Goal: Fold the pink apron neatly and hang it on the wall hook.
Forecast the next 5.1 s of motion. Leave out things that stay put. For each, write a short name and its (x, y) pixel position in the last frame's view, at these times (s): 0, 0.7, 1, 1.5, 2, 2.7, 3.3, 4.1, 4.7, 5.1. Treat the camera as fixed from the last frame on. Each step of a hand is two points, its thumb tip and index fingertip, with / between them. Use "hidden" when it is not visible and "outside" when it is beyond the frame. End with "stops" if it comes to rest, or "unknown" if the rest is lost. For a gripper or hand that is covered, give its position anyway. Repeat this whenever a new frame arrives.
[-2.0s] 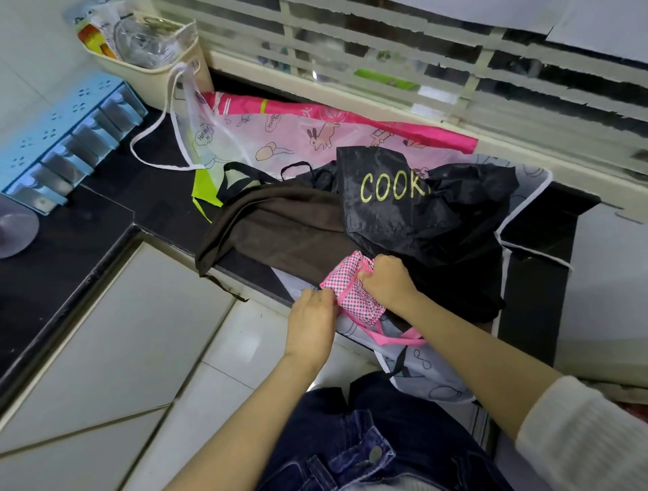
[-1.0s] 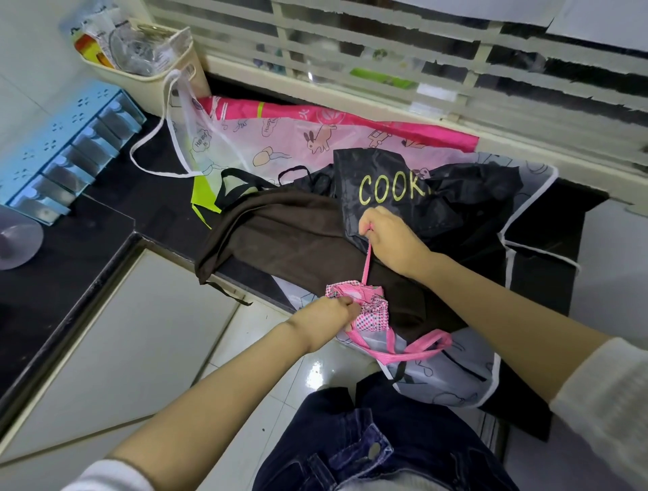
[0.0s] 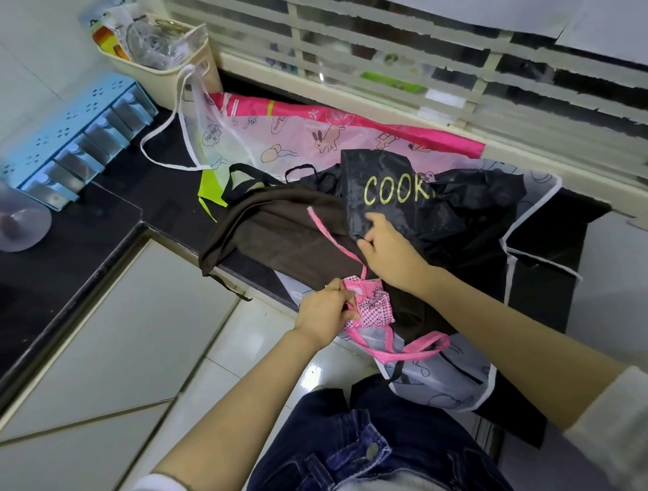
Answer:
pink checkered apron: (369, 304) (367, 306) (368, 318) (350, 322) (352, 330) (353, 332) (363, 328) (373, 329) (373, 317) (371, 309)
left hand: (358, 310)/(351, 304) (352, 310)/(345, 308) (340, 301)/(345, 295) (343, 288)/(343, 294) (346, 296)/(345, 301) (343, 289)/(342, 298) (346, 295)/(347, 295) (352, 294)/(359, 297) (332, 304)/(334, 313) (367, 268)/(370, 288)
right hand: (359, 241)/(362, 225) (350, 262)/(347, 271) (356, 279)/(357, 291) (356, 299)/(354, 306) (358, 293)/(348, 292) (351, 289)/(354, 312) (355, 293)/(350, 292) (358, 295)/(352, 286) (385, 300)/(386, 308) (387, 284)/(384, 291)

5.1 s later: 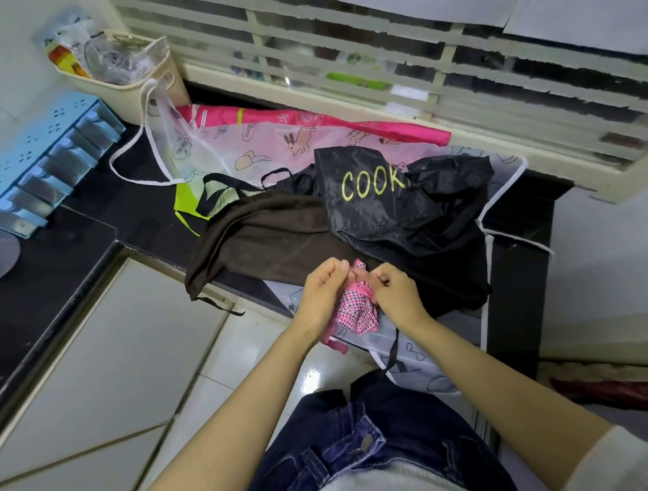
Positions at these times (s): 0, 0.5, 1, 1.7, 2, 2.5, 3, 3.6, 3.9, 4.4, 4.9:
pink checkered apron: (356, 304) (377, 299) (370, 312) (360, 319) (355, 309) (356, 282) (364, 317) (368, 301) (368, 288) (378, 284) (382, 310)
left hand: (349, 263)/(353, 283) (345, 282)/(337, 304) (367, 293)/(372, 289) (349, 294)/(356, 294) (337, 287)/(337, 293) (366, 294)/(365, 304) (356, 296)/(348, 296) (354, 288)/(352, 292) (353, 277)/(352, 284) (385, 283)/(385, 287) (374, 297)/(363, 307)
right hand: (371, 278)/(368, 285) (404, 273)/(400, 277) (361, 279)/(363, 284) (352, 302)/(354, 296) (355, 288)/(359, 288) (367, 259)/(368, 260) (363, 298)/(357, 296) (352, 309)/(379, 325) (360, 310)/(374, 321) (391, 279)/(392, 284) (403, 296)/(402, 299)

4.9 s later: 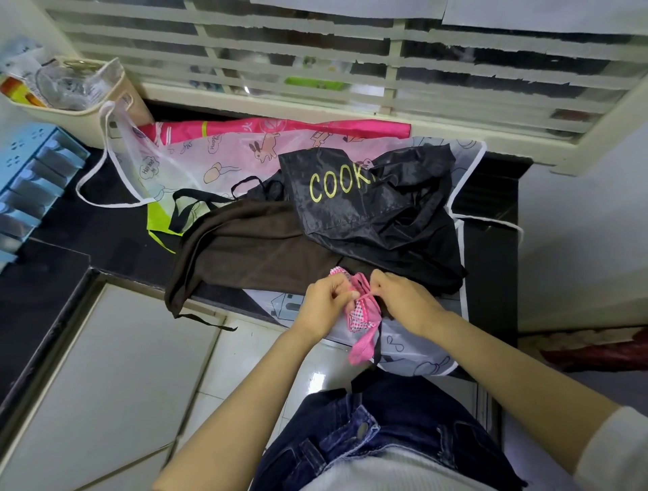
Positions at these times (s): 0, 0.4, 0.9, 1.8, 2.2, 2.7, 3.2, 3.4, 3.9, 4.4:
left hand: (352, 293)/(341, 304) (363, 293)/(360, 306) (352, 282)/(356, 288) (338, 279)/(346, 276) (354, 274)/(360, 269) (344, 293)/(351, 286) (358, 290)/(355, 292) (354, 290)/(353, 293) (354, 292)/(357, 291) (346, 301)/(343, 307)
right hand: (380, 289)/(379, 291) (358, 246)/(356, 249) (362, 289)/(360, 277) (352, 280)/(349, 283) (354, 298)/(361, 310) (351, 289)/(349, 289) (362, 294)/(362, 286) (360, 290)/(360, 283) (359, 290)/(366, 284) (376, 292)/(387, 294)

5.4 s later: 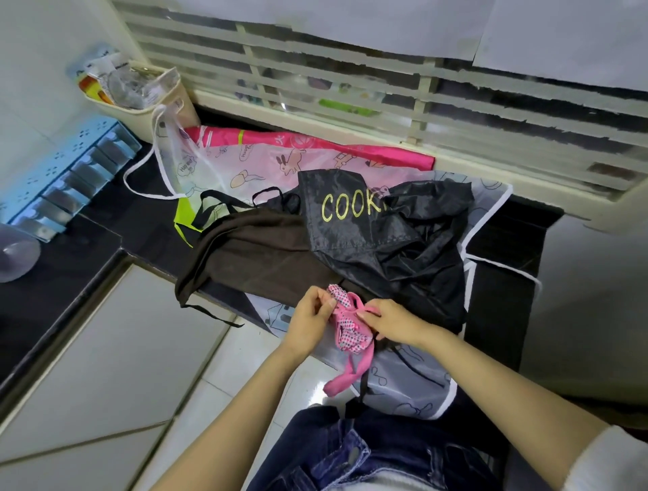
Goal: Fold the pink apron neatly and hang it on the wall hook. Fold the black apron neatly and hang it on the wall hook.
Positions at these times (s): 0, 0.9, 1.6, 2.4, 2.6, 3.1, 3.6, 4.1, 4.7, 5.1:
pink checkered apron: (349, 323) (216, 315) (122, 229) outside outside outside outside outside stops
left hand: (331, 299)/(330, 305) (183, 291)/(187, 279) outside outside unknown
right hand: (357, 314)/(358, 320) (174, 216)/(183, 235) (14, 158)/(30, 150) outside unknown

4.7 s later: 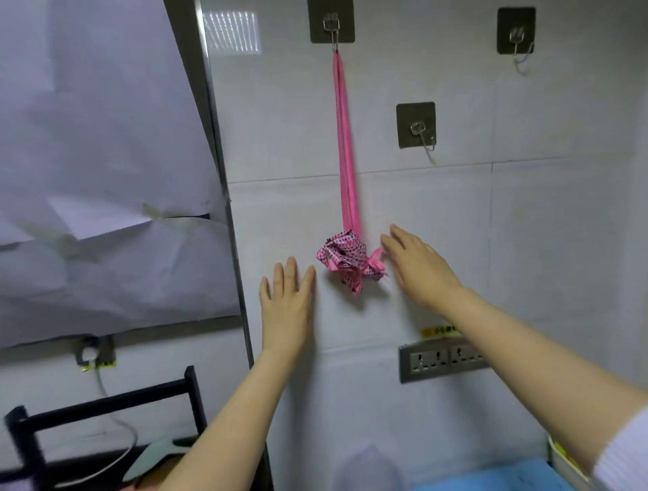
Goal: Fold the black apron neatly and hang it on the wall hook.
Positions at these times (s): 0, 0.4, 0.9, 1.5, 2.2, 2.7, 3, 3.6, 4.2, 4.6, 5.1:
left hand: (290, 315)/(303, 279) (336, 385)/(340, 363) outside unknown
right hand: (402, 261)/(384, 228) (519, 474)/(498, 429) unknown

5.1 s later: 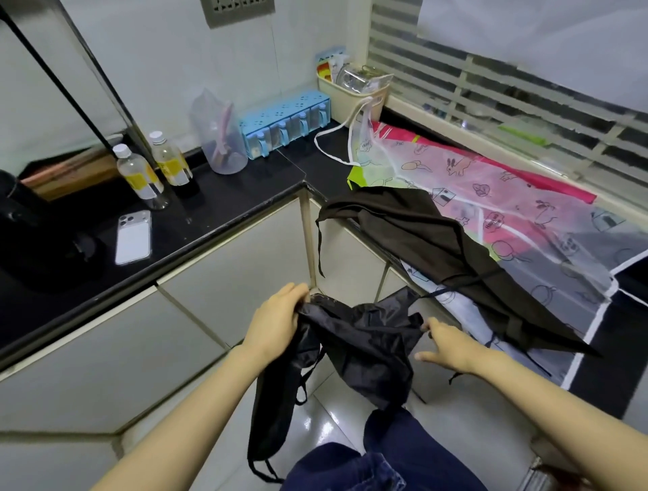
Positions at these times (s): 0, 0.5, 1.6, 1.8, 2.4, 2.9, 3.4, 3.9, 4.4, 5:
black apron with gold print: (344, 349) (339, 341) (325, 319) (308, 325) (322, 303) (332, 287) (400, 247) (435, 194) (434, 211) (422, 199)
left hand: (293, 306)/(304, 305) (294, 290)/(303, 291) (293, 243)/(305, 240) (285, 232)/(293, 238) (259, 282)/(259, 278) (273, 237)/(267, 232) (359, 144)/(356, 130) (412, 77)/(413, 76) (427, 158)/(440, 150) (410, 214)/(422, 205)
right hand: (410, 355)/(420, 327) (389, 315)/(391, 295) (339, 253)/(340, 236) (364, 265)/(362, 266) (406, 246)/(388, 242) (413, 253)/(417, 247) (559, 129)/(546, 133) (574, 95)/(567, 88) (501, 158)/(506, 135) (407, 235)/(432, 217)

